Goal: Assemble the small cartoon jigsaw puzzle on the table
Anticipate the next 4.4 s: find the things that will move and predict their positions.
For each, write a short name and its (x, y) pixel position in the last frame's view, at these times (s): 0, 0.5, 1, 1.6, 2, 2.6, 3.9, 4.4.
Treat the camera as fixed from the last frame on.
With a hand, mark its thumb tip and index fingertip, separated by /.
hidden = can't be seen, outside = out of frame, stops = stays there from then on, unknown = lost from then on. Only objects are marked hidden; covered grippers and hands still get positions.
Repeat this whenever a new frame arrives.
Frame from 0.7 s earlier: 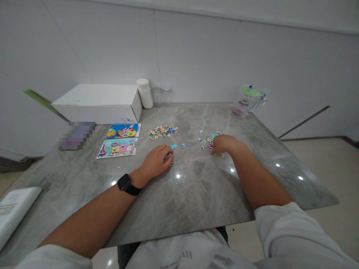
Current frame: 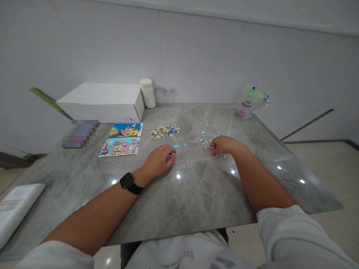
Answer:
turquoise puzzle piece: (212, 147) (189, 146) (180, 152) (179, 151) (179, 148) (165, 147) stops
light blue puzzle piece: hidden hidden hidden hidden hidden (185, 142) (163, 138) (164, 141)
left hand: (174, 156)/(175, 154) (177, 154)/(177, 154) (179, 153)/(176, 156) (177, 151)/(174, 154) (177, 151)/(175, 153) (151, 133)/(151, 134) (163, 142)/(162, 145) (162, 146)/(162, 145)
right hand: (214, 154)/(215, 152) (190, 148)/(190, 149) (183, 155)/(182, 157) (180, 155)/(182, 153) (181, 149)/(183, 148) (185, 143)/(185, 144) (167, 139)/(163, 138) (168, 144)/(166, 144)

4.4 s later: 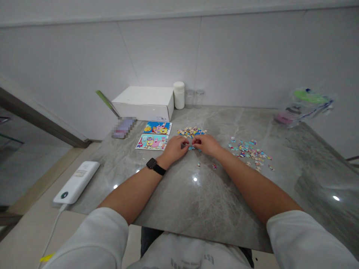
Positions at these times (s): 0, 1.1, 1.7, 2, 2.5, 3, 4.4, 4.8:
right hand: (194, 146)/(193, 146) (200, 138)/(197, 138) (203, 142)/(201, 142) (209, 135)/(207, 134) (252, 125)/(252, 126) (256, 156)/(254, 156) (267, 147)/(263, 149) (255, 150)/(254, 148)

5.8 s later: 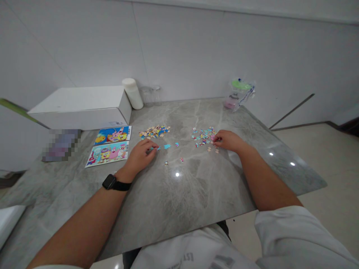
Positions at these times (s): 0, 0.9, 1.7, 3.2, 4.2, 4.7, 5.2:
turquoise puzzle piece: hidden hidden hidden (161, 146) (173, 141) (171, 145) (170, 145)
left hand: (156, 148)/(158, 149) (211, 150)/(208, 149) (199, 140)/(199, 140) (162, 148)/(161, 150) (164, 153)/(166, 147) (167, 154)/(169, 147) (167, 154)/(169, 147)
right hand: (214, 144)/(214, 143) (218, 140)/(216, 140) (217, 150)/(216, 150) (162, 147)/(166, 146) (174, 142)/(173, 142) stops

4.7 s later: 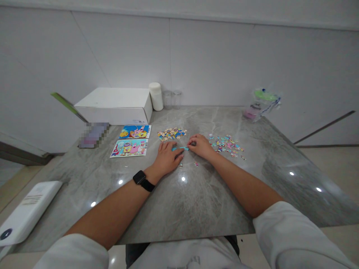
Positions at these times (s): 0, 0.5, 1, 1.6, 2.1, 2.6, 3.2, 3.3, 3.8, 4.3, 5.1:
turquoise puzzle piece: hidden hidden hidden hidden hidden hidden hidden hidden hidden (217, 143) (201, 139)
left hand: (182, 156)/(185, 150) (182, 156)/(185, 150) (182, 155)/(184, 150) (182, 150)/(184, 149) (181, 149)/(184, 148) (180, 146)/(183, 145) (180, 146)/(182, 146) (180, 146)/(182, 146) (180, 146)/(182, 146) (180, 146)/(182, 146) (177, 142)/(180, 141)
right hand: (188, 146)/(188, 146) (187, 146)/(187, 146) (193, 140)/(192, 140) (194, 147)/(192, 146) (195, 147)/(192, 146) (229, 124)/(228, 123) (227, 146)/(224, 145) (229, 147)/(226, 146) (225, 146)/(224, 145) (221, 146)/(217, 145) (202, 138)/(201, 138)

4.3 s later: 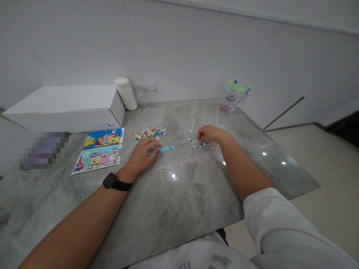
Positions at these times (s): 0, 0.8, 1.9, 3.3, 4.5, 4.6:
turquoise puzzle piece: (198, 138) (180, 137) (141, 147) hidden hidden hidden
left hand: (158, 148)/(161, 147) (154, 144)/(158, 142) (138, 146)/(138, 149) (140, 153)/(140, 155) (143, 146)/(140, 153) (144, 144)/(141, 151)
right hand: (202, 141)/(198, 140) (181, 136)/(180, 136) (160, 146)/(156, 145) (157, 159)/(150, 157) stops

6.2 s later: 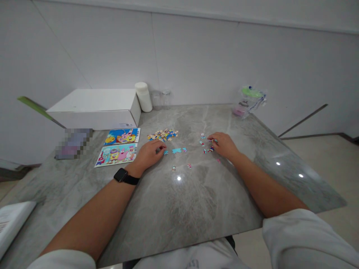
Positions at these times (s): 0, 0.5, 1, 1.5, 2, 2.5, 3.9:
right hand: (213, 141)/(207, 140) (223, 140)/(213, 139) (223, 142)/(213, 140) (224, 141)/(216, 140) (229, 140)/(222, 139) (227, 141)/(219, 142) (217, 139)/(215, 136)

